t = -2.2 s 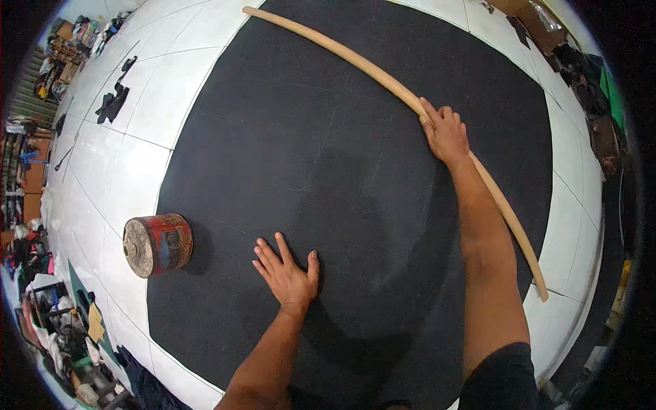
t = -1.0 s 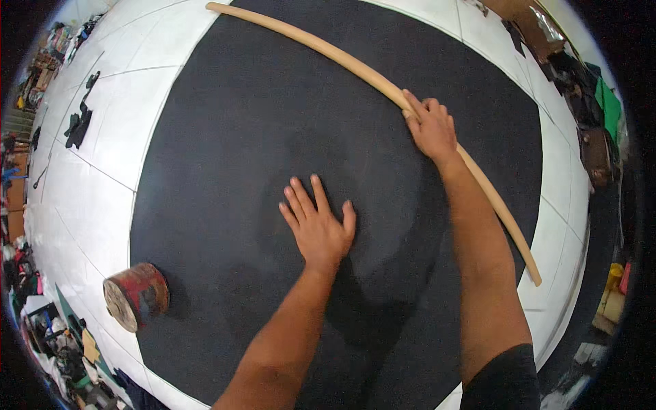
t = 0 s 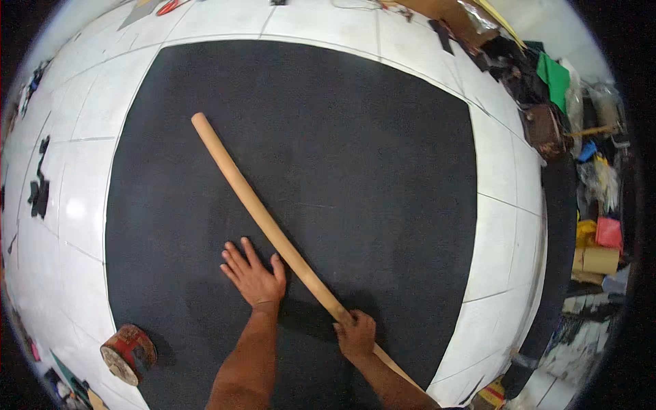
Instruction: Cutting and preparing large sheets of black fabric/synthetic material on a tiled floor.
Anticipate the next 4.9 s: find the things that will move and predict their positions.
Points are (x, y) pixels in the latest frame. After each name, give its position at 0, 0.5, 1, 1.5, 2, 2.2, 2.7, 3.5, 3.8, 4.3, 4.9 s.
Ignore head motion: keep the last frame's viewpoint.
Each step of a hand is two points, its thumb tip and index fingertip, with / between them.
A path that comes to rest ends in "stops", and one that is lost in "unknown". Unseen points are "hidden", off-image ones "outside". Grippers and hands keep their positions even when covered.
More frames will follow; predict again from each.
long cardboard tube: (313, 284) (432, 203) (420, 249) (464, 266) (386, 245) (298, 240) (336, 221) (375, 234) (469, 216) (290, 215) (356, 236)
right hand: (338, 331)/(343, 314) (429, 208)/(438, 190) (413, 258)/(425, 239) (459, 269)/(471, 256) (386, 269)/(391, 257) (313, 257)/(313, 239) (351, 241)/(356, 222) (373, 247)/(380, 236) (465, 216)/(474, 203) (294, 229)/(298, 211) (358, 250)/(364, 238)

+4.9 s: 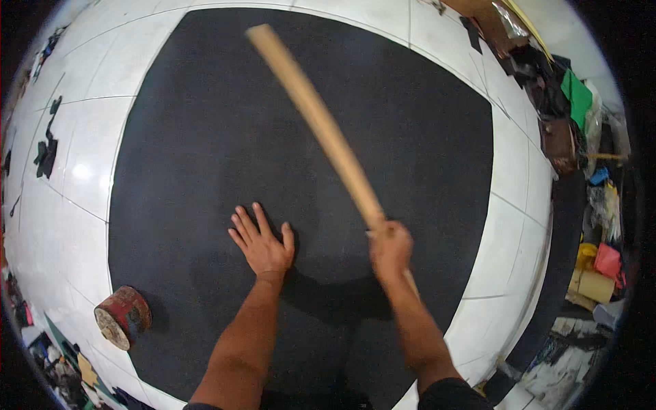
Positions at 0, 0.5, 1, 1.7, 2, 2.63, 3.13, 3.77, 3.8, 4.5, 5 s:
long cardboard tube: (374, 217) (378, 301) outside outside outside outside outside outside outside outside outside
rusty red tin can: (123, 317) (123, 317) (123, 317) (123, 317) (123, 317) (123, 317) (134, 325) (138, 398) (139, 398) (144, 408) (144, 408)
left hand: (284, 227)/(256, 206) (287, 215)/(260, 197) (208, 368)/(190, 360) unknown
right hand: (375, 232)/(382, 221) (390, 234)/(399, 217) (273, 352)/(267, 342) (283, 365)/(282, 358) (310, 359)/(313, 352) (258, 377)/(259, 370) (260, 377)/(260, 372) (230, 382)/(225, 376) (227, 384)/(221, 379) (213, 397)/(206, 392) (236, 403)/(227, 396)

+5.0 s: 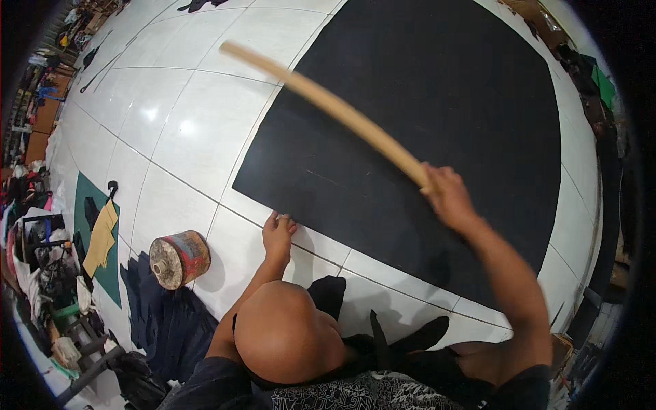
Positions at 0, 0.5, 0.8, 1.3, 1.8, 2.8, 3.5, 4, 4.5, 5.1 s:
long cardboard tube: (418, 174) (488, 212) (451, 274) (534, 247) (544, 314) (548, 354) stops
rusty red tin can: (179, 258) (179, 258) (179, 258) (179, 258) (179, 258) (179, 258) (186, 256) (203, 230) (460, 120) (479, 134)
left hand: (290, 215)/(280, 210) (288, 208)/(273, 209) (277, 206)/(262, 207) (294, 206)/(284, 178) (291, 208)/(281, 178) (197, 194)/(178, 179) (161, 250)/(153, 254) (170, 202)/(159, 210) (457, 89)/(439, 72) (480, 114)/(467, 98)
right hand: (429, 193)/(428, 168) (460, 226)/(463, 208) (419, 280)/(418, 263) (488, 239)/(501, 226) (522, 312)/(532, 306) (452, 294)/(452, 286) (482, 287)/(483, 283) (548, 343)/(551, 332) outside/(469, 396) (553, 387)/(542, 361)

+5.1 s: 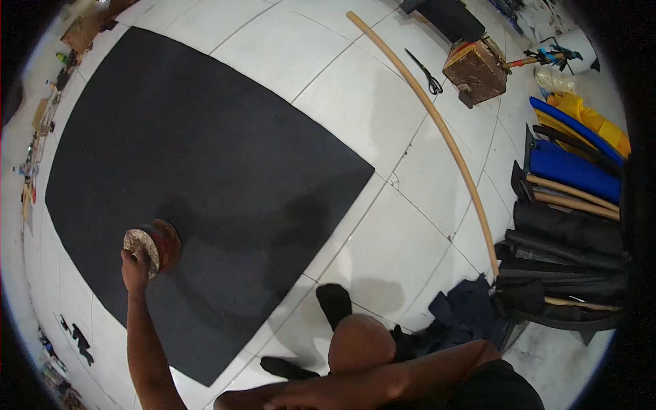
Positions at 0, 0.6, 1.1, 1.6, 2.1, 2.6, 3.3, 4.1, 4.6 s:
long cardboard tube: (446, 133) (446, 133) (433, 115) (424, 97) stops
black scissors: (425, 74) (425, 74) (425, 74) (425, 74) (503, 75) hidden hidden hidden hidden
left hand: (137, 248)/(129, 251) (319, 382)/(308, 373) (424, 343)/(404, 350) (468, 326)/(460, 332) (469, 310)/(447, 328) (469, 314)/(453, 321) outside outside outside
right hand: outside (329, 392)/(327, 381) (437, 112)/(437, 115) (434, 102)/(437, 95) (504, 95)/(504, 87) (499, 143)/(493, 142) (520, 231)/(508, 212) outside outside/(206, 402)

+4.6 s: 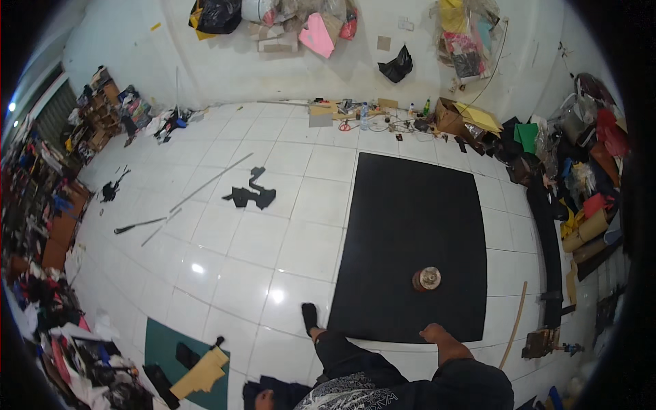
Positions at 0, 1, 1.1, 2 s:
left hand: (268, 392)/(271, 390) (209, 162)/(209, 166) (225, 139)/(225, 143) (318, 97)/(316, 99)
right hand: (417, 335)/(422, 335) (344, 244)/(348, 253) (336, 251)/(337, 260) (345, 106)/(351, 114)

